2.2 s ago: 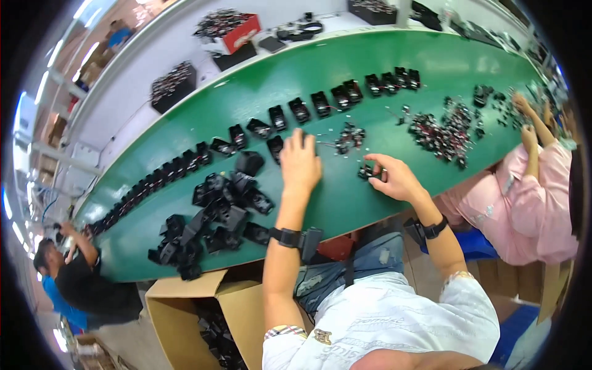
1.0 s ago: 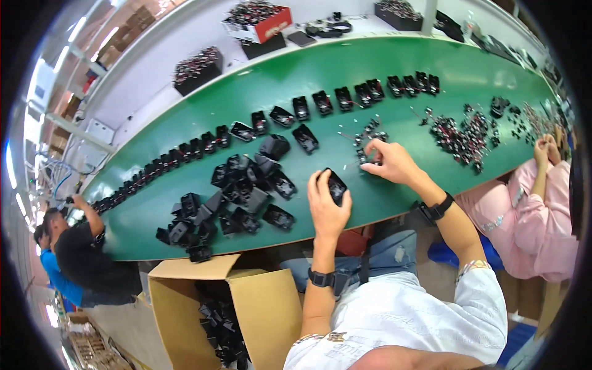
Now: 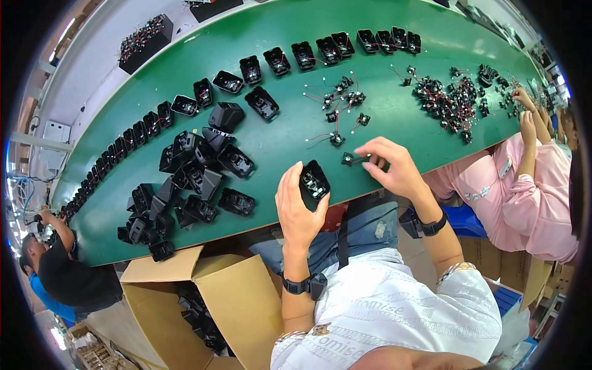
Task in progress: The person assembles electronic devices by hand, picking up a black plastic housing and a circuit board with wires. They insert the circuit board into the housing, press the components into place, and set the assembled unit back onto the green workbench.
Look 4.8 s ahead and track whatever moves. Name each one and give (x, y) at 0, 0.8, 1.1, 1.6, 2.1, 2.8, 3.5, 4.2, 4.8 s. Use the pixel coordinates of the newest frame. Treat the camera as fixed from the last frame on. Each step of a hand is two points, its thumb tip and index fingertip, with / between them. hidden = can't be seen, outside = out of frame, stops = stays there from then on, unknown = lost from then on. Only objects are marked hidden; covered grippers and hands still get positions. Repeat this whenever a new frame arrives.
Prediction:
black plastic housing: (314, 184) (315, 186) (320, 195) (329, 189) (430, 34) (414, 41) stops
black plastic housing: (263, 104) (263, 104) (263, 104) (263, 104) (263, 104) (263, 109) (295, 147) (333, 179) (346, 185)
small wired circuit board: (350, 159) (324, 198) (328, 205) (329, 195) hidden hidden hidden hidden hidden
small wired circuit board: (364, 119) (364, 119) (364, 119) (364, 119) (364, 119) (364, 119) (368, 121) (343, 196) (351, 196)
left hand: (325, 194)/(298, 162) (333, 205)/(303, 168) (332, 214)/(313, 172) (342, 215)/(313, 167) (288, 174)/(273, 156) (271, 117)/(257, 89) (309, 158)/(286, 123) (355, 192)/(319, 148) (362, 205)/(341, 156)
right hand: (367, 164)/(362, 153) (334, 202)/(331, 197) (336, 205)/(333, 202) (339, 222)/(331, 196) (422, 46)/(428, 37) (415, 75)/(414, 65) (369, 122)/(368, 118) (348, 203)/(349, 198) (361, 207)/(360, 201)

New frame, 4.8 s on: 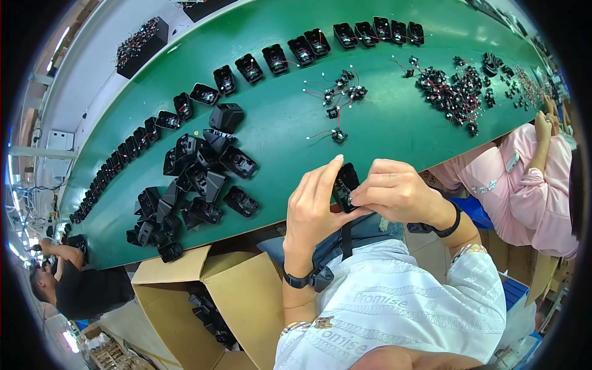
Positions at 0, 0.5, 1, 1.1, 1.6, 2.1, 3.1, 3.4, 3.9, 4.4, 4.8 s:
black plastic housing: (346, 187) (350, 187) (350, 185) (349, 183) (359, 169) (435, 32) (415, 35) stops
black plastic housing: (240, 202) (240, 202) (240, 202) (240, 202) (240, 202) (241, 204) (283, 185) (296, 180) (321, 170) (326, 176) (334, 186)
small wired circuit board: (352, 198) (355, 200) (353, 193) (351, 191) (359, 176) hidden hidden hidden hidden hidden hidden
small wired circuit board: hidden hidden hidden hidden hidden hidden hidden (356, 133) (362, 118) (344, 181) (346, 195)
small wired circuit board: (339, 136) (339, 136) (339, 136) (339, 136) (339, 136) (339, 136) (341, 130) (345, 136) (355, 150) stops
left hand: (364, 205)/(340, 157) (364, 203)/(346, 157) (368, 201)/(341, 155) (365, 196)/(337, 155) (372, 177)/(342, 152) (245, 203)/(226, 198) (304, 187)/(277, 173) (311, 189)/(286, 166) (332, 183)/(310, 156) (340, 188)/(311, 156) (351, 201)/(319, 165)
right hand: (363, 208)/(361, 202) (367, 206)/(364, 201) (361, 197)/(359, 192) (359, 194)/(358, 188) (351, 198)/(352, 161) (423, 39)/(434, 37) (341, 138)/(344, 124) (351, 138)/(350, 128) (364, 121)/(362, 113) (351, 180)/(348, 177) (357, 198)/(356, 199)

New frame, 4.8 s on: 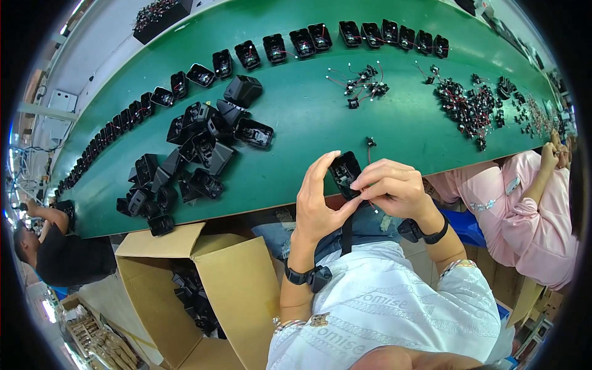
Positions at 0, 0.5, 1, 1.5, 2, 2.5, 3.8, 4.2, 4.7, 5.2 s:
black plastic housing: (347, 175) (351, 184) (351, 180) (374, 158) (449, 47) (442, 45) stops
black plastic housing: (254, 133) (254, 133) (254, 133) (254, 133) (259, 135) (262, 136) (337, 178) (342, 182) (370, 143) (458, 49)
small wired circuit board: (354, 187) (357, 194) (352, 188) (370, 165) hidden hidden hidden hidden hidden hidden
small wired circuit board: (371, 142) (371, 142) (371, 142) (371, 142) (371, 142) (371, 142) (347, 195) (345, 191) hidden hidden
left hand: (357, 194)/(332, 152) (360, 200)/(338, 156) (362, 197)/(339, 157) (382, 173)/(358, 144) (271, 145)/(259, 131) (277, 147)/(270, 133) (350, 195)/(321, 154) (356, 196)/(327, 157) (347, 173)/(320, 131) (238, 111)/(226, 81)
right hand: (364, 191)/(365, 192) (373, 194)/(371, 199) (361, 191)/(360, 185) (364, 182)/(369, 149) (439, 50)/(449, 50) (431, 41)/(431, 35) (352, 194)/(357, 190) (351, 195)/(352, 187) (373, 168)/(377, 145) (453, 59)/(455, 53)

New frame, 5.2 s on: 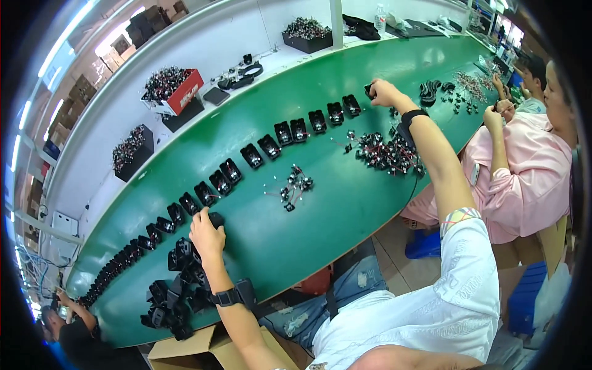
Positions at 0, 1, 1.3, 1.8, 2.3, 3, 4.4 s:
black plastic housing: (371, 92) (345, 112) stops
black plastic housing: (215, 220) (267, 253) (267, 252) (276, 250) (284, 249) (306, 258) (309, 264)
small wired circuit board: hidden hidden (313, 176) (314, 172) (325, 197) (317, 247) (309, 261)
left hand: (221, 230)/(204, 209) (286, 257)/(252, 239) (287, 255)/(252, 239) (295, 256)/(265, 237) (306, 254)/(273, 235) (325, 266)/(290, 242) (327, 270)/(295, 248)
right hand: (371, 104)/(371, 96) (322, 167)/(318, 154) (312, 186)/(306, 174) (318, 176)/(309, 170) (329, 200)/(317, 193) (323, 252)/(321, 247) (316, 260)/(310, 255)

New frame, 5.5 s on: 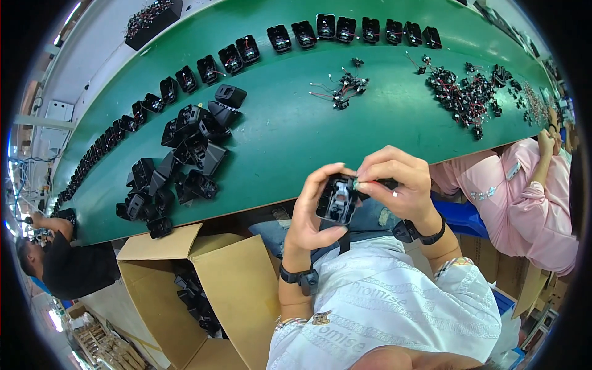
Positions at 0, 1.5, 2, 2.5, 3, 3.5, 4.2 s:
black plastic housing: (339, 199) (317, 188) (441, 25) (430, 34) stops
black plastic housing: (230, 95) (230, 95) (230, 95) (230, 95) (255, 100) (305, 135) (293, 147)
small wired circuit board: (356, 184) (317, 194) hidden hidden hidden hidden hidden
small wired circuit board: hidden hidden hidden hidden hidden (361, 90) (383, 110)
left hand: (346, 230)/(334, 158) (281, 178)/(320, 175) (246, 156)/(244, 146) (231, 125)/(221, 110) (257, 116)/(247, 99) (303, 148)/(296, 131) (272, 144)/(284, 128)
right hand: (358, 185)/(363, 176) (333, 212)/(325, 191) (441, 42)/(441, 30) (436, 48)/(430, 36) (366, 104)/(365, 82) (364, 100)/(375, 86) (387, 118)/(386, 100)

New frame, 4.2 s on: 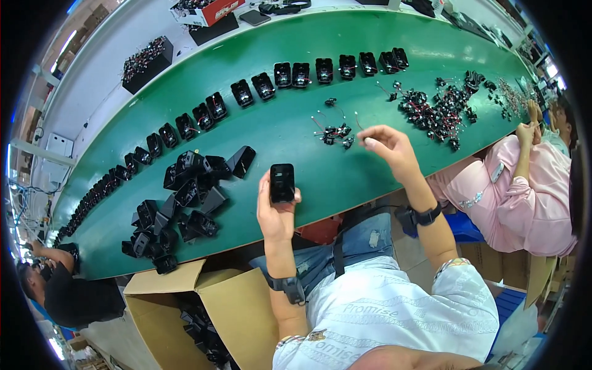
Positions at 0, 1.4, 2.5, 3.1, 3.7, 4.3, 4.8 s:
black plastic housing: (282, 183) (337, 215) (329, 217) (338, 211) (404, 57) (399, 58) (399, 58)
black plastic housing: (241, 161) (241, 161) (241, 161) (241, 161) (250, 154) (253, 150) (279, 164)
small wired circuit board: (362, 141) (346, 206) (331, 224) (335, 220) hidden hidden hidden
left hand: (264, 182)/(274, 167) (323, 217)/(333, 185) (298, 206)/(328, 202) (308, 195)/(335, 182) (257, 159)/(250, 149) (265, 162)/(253, 154) (295, 176)/(280, 157)
right hand: (365, 147)/(363, 130) (355, 205)/(354, 204) (347, 229)/(341, 227) (341, 231)/(342, 207) (406, 69)/(408, 58) (405, 99)/(406, 90) (352, 145)/(356, 134)

